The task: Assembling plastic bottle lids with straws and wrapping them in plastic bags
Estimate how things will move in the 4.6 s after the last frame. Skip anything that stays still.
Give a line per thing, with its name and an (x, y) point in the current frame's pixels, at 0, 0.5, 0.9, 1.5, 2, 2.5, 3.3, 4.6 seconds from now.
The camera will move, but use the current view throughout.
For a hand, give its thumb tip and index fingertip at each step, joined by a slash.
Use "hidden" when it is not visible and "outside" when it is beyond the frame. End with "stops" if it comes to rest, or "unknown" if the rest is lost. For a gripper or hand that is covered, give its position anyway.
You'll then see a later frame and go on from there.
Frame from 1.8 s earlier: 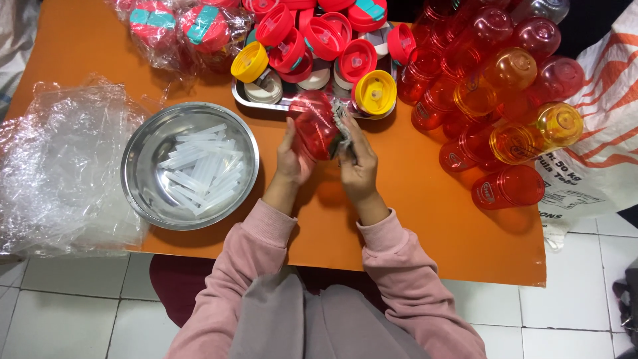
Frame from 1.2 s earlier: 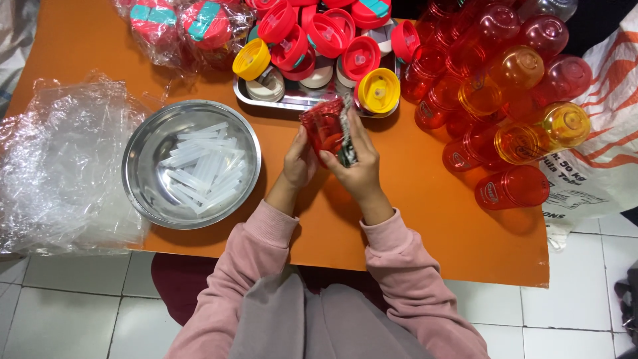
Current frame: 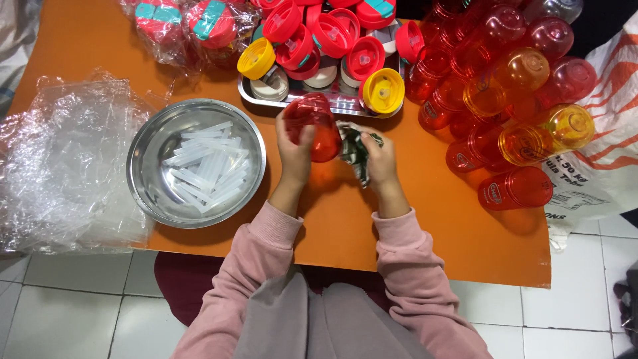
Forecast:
red translucent plastic bottle: (316, 128) (337, 139) stops
black and white patterned cloth: (355, 150) (364, 150) (366, 176) (366, 176) (366, 176) (366, 176) (361, 167) (368, 140)
clear plastic straw: hidden hidden hidden hidden hidden (218, 168) (308, 145) (356, 123)
left hand: (313, 125)/(295, 104) (351, 163)/(328, 116) (321, 152)/(300, 115) (217, 201)/(215, 176) (221, 198)/(212, 171) (224, 183)/(218, 154) (308, 159)/(321, 150) (343, 136)/(353, 125)
right hand: (359, 131)/(352, 128) (358, 163)/(359, 141) (360, 143)/(365, 122) (229, 192)/(223, 186) (231, 186)/(223, 171) (218, 174)/(215, 166) (357, 171)/(373, 147) (379, 137)/(376, 124)

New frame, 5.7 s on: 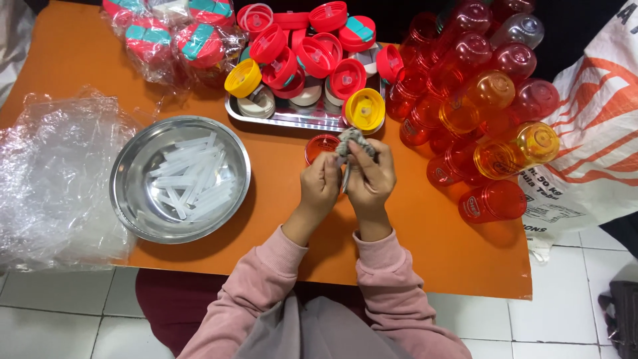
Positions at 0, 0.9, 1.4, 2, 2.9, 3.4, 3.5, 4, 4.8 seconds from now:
black and white patterned cloth: (353, 150) (336, 153) (335, 154) (335, 160) (355, 171) (335, 169) (336, 168) (334, 166) (349, 168)
clear plastic straw: (340, 158) (338, 144) (338, 144) (337, 146) (343, 167) (342, 146) (343, 146) (342, 146) (319, 161)
left hand: (328, 158)/(342, 165) (323, 156)/(323, 175) (326, 157)/(325, 175) (320, 157)/(329, 171) (334, 160)/(332, 185) (318, 160)/(322, 177) (322, 161)/(323, 180) (316, 161)/(318, 182) (333, 162)/(342, 150)
right hand: (352, 150)/(349, 141) (334, 155)/(328, 150) (335, 155)/(329, 149) (332, 163)/(327, 155) (363, 154)/(357, 147) (330, 164)/(332, 159) (333, 159)/(335, 155) (333, 163)/(337, 159) (354, 154)/(345, 154)

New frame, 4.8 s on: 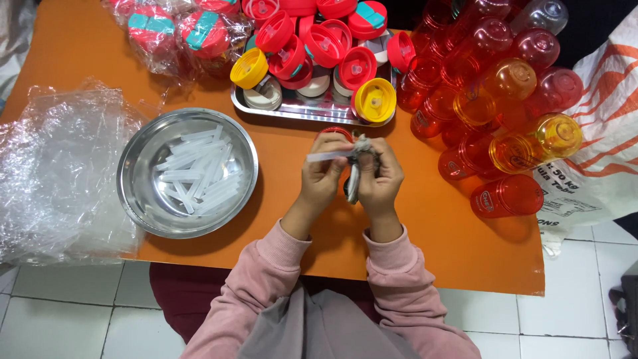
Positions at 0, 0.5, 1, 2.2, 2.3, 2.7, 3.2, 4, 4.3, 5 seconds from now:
black and white patterned cloth: (360, 163) (346, 164) (361, 160) (352, 158) (363, 156) (356, 157) (387, 151) (357, 191) (358, 190) (360, 184)
clear plastic straw: (329, 156) (349, 140) hidden (341, 158) (346, 156) (332, 150) (313, 141) (305, 173) (311, 178) (302, 180)
left hand: (344, 156)/(353, 143) (333, 159)/(348, 152) (355, 164)/(357, 146) (337, 156)/(333, 182) (347, 157)/(347, 166) (343, 156)/(338, 154) (315, 141)/(309, 143) (312, 182)/(296, 178) (317, 185)/(295, 178) (306, 107)/(284, 85)
right hand: (366, 148)/(357, 148) (343, 156)/(350, 152) (361, 151)/(369, 153) (352, 151)/(358, 151) (367, 146)/(372, 145) (347, 150)/(358, 147) (390, 132)/(398, 127) (354, 167)/(360, 163) (352, 167)/(363, 161) (341, 91)/(344, 86)

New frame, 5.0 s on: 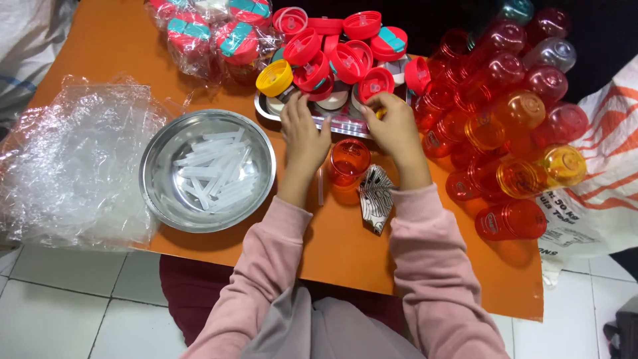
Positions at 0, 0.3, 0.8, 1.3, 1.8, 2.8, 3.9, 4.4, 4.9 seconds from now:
black and white patterned cloth: (376, 196) (376, 196) (376, 196) (376, 196) (376, 196) (387, 161) (364, 157) (354, 148) (358, 146)
red lid with teal flap: (347, 63) (343, 59) (335, 75) (332, 111) (320, 118) (317, 145) (341, 158) (332, 153) (336, 153)
left hand: (327, 120)/(309, 98) (336, 110)/(326, 85) (344, 109)/(316, 72) (352, 143)/(313, 93) (332, 142)/(297, 91) (287, 139)/(308, 119) (318, 152)/(347, 135) (309, 147)/(338, 130) (315, 145)/(342, 135)
right hand: (362, 109)/(366, 104) (341, 93)/(342, 79) (346, 96)/(341, 92) (353, 135)/(345, 134) (398, 148)/(401, 128) (391, 162)/(392, 133) (362, 163)/(359, 144) (352, 160)/(350, 154) (353, 156)/(350, 153)

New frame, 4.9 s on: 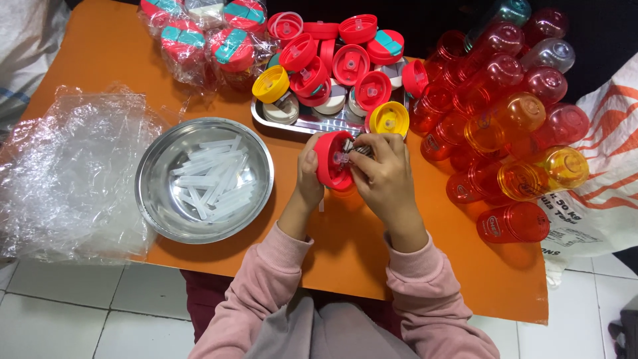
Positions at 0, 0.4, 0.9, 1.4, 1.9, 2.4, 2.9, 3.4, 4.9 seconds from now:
black and white patterned cloth: (357, 152) (353, 152) (352, 159) (371, 175) (342, 166) (368, 181) (343, 165) (362, 155) (361, 156)
red lid with teal flap: (335, 161) (336, 160) (337, 162) (329, 152) (333, 156) (338, 157) (344, 174) (350, 167) (349, 152)
left hand: (313, 152)/(340, 140) (313, 150)/(343, 140) (314, 151)/(344, 141) (296, 142)/(321, 143) (302, 145)/(320, 128) (306, 146)/(332, 125) (322, 164)/(359, 140) (325, 162)/(355, 137) (370, 170)/(340, 127)
right hand: (352, 162)/(349, 159) (350, 164)/(350, 161) (351, 167)/(350, 165) (364, 171)/(367, 167) (349, 167)/(344, 167) (366, 174)/(360, 169) (355, 166)/(340, 170) (381, 157)/(365, 156) (362, 161)/(363, 160)

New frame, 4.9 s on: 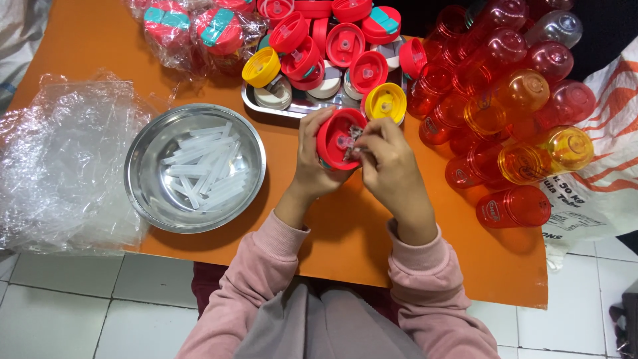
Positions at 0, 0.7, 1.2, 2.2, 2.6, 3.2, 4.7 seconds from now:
black and white patterned cloth: (354, 143) (336, 178) (335, 178) (331, 156) (338, 162) (343, 171) (349, 161)
red lid with teal flap: (342, 139) (324, 138) (328, 142) (326, 132) (325, 145) (325, 136) (334, 152)
left hand: (364, 157)/(331, 113) (313, 165)/(313, 109) (302, 157)/(324, 112) (300, 143)/(337, 124) (283, 141)/(326, 120) (314, 148)/(331, 123) (299, 130)/(343, 126)
right hand: (356, 148)/(357, 147) (334, 180)/(319, 164) (338, 185)/(318, 172) (336, 164)/(327, 155) (346, 166)/(331, 167) (333, 169)/(327, 160) (359, 169)/(352, 175)

